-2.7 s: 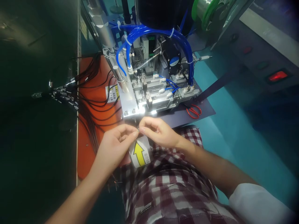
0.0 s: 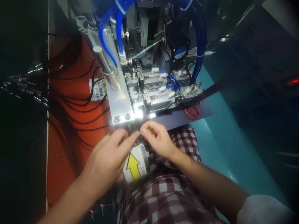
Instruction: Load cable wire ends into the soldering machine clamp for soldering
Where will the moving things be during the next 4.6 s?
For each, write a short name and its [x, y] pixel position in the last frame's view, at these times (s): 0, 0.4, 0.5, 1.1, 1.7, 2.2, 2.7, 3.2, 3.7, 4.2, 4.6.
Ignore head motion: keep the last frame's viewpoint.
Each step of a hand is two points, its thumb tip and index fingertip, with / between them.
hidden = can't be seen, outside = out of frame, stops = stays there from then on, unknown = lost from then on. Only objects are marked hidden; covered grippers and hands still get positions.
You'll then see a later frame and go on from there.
left hand: [121, 151]/[137, 134] [121, 145]/[136, 134] [121, 145]/[135, 135] [120, 147]/[135, 135] [123, 143]/[135, 136] [124, 142]/[135, 135] [125, 144]/[135, 135] [126, 143]/[135, 135] [126, 144]/[135, 135] stops

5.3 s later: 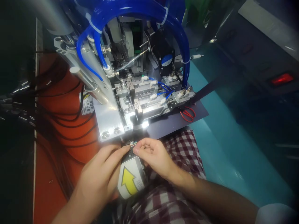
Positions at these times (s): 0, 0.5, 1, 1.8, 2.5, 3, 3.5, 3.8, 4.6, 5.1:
black cable with stripped wire ends: [130, 146] [130, 146] [130, 146] [131, 146] [131, 146] [131, 146] [128, 147] [128, 148] [114, 153] [107, 155]
left hand: [118, 159]/[127, 150] [118, 159]/[128, 150] [119, 158]/[129, 149] [119, 158]/[128, 150] [115, 159]/[128, 150] [117, 158]/[129, 149] [116, 159]/[125, 151] [113, 159]/[124, 150] [93, 166]/[108, 158] [85, 168]/[99, 162]
right hand: [131, 151]/[136, 152] [138, 145]/[139, 149] [138, 141]/[137, 144] [134, 138]/[139, 146] [135, 140]/[139, 147] [136, 136]/[140, 148] [134, 139]/[139, 146] stops

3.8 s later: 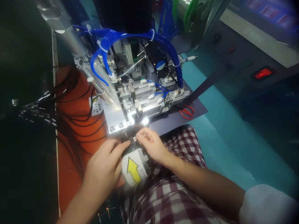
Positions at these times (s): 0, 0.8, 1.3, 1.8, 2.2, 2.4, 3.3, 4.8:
black cable with stripped wire ends: [131, 141] [119, 146] [113, 149] [114, 149] [113, 151] [110, 153] [112, 151] [105, 133]
left hand: [119, 150]/[128, 143] [102, 156]/[114, 151] [97, 159]/[107, 154] [96, 159]/[108, 154] [95, 166]/[110, 154] [95, 169]/[111, 155] [101, 166]/[109, 155] [91, 150]/[104, 136]
right hand: [135, 134]/[140, 139] [137, 134]/[140, 139] [137, 134]/[140, 139] [147, 132]/[150, 140] [166, 146]/[170, 151] [174, 155]/[177, 158] [174, 159]/[179, 159] [171, 157]/[176, 160]

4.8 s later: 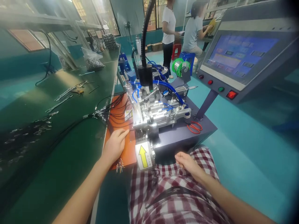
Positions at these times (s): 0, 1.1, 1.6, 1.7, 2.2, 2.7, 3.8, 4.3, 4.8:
black cable with stripped wire ends: [131, 129] [123, 131] [129, 132] [129, 132] hidden hidden hidden hidden hidden
bundle of black cables: [102, 113] [102, 113] [103, 115] [103, 116] [104, 118] [102, 118] [106, 114] [105, 114] [108, 113]
black cable with stripped wire ends: hidden hidden hidden hidden hidden hidden hidden [126, 159] [135, 142]
left hand: [123, 137]/[130, 131] [110, 138]/[118, 133] [121, 139]/[123, 140] [123, 139]/[124, 141] [117, 150]/[124, 145] [114, 127]/[111, 125] [79, 127]/[75, 130] [122, 155]/[126, 157] [131, 145]/[135, 145]
right hand: [173, 156]/[178, 162] [148, 194]/[150, 195] unknown

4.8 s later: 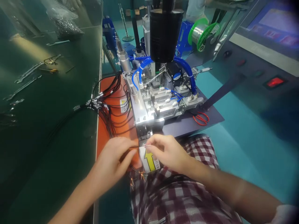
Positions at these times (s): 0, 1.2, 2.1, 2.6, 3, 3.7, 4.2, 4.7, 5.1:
black cable with stripped wire ends: [140, 146] [147, 138] [140, 137] [143, 142] [143, 142] [141, 141] [134, 138] stops
left hand: [136, 150]/[139, 149] [147, 144]/[147, 144] [140, 138]/[140, 140] [144, 146]/[143, 143] [142, 146]/[142, 147] [141, 145]/[142, 144] [136, 143]/[133, 145] [136, 143]/[133, 146] [137, 141]/[135, 143]
right hand: [147, 148]/[147, 151] [153, 138]/[151, 135] [142, 136]/[144, 138] [147, 137]/[148, 141] [148, 139]/[148, 142] [144, 137]/[145, 141] [143, 135]/[137, 130] [139, 135]/[136, 134] [141, 137]/[141, 142]

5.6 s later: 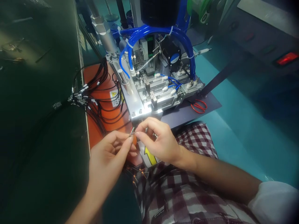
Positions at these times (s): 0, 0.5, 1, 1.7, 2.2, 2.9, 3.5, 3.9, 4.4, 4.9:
black cable with stripped wire ends: [131, 135] [133, 135] [137, 137] [139, 143] [139, 140] [138, 140] [141, 138] stops
left hand: [136, 137]/[132, 142] [135, 138]/[134, 142] [135, 141]/[137, 140] [139, 146]/[138, 153] [140, 143]/[139, 145] [141, 144]/[140, 144] [142, 140]/[138, 140] stops
right hand: [137, 132]/[138, 136] [139, 130]/[141, 135] [140, 136]/[144, 138] [139, 141]/[142, 142] [144, 130]/[140, 133] [142, 139]/[140, 141] [143, 135]/[146, 138] [144, 134]/[144, 137] [146, 136]/[144, 137] [147, 137]/[142, 136]

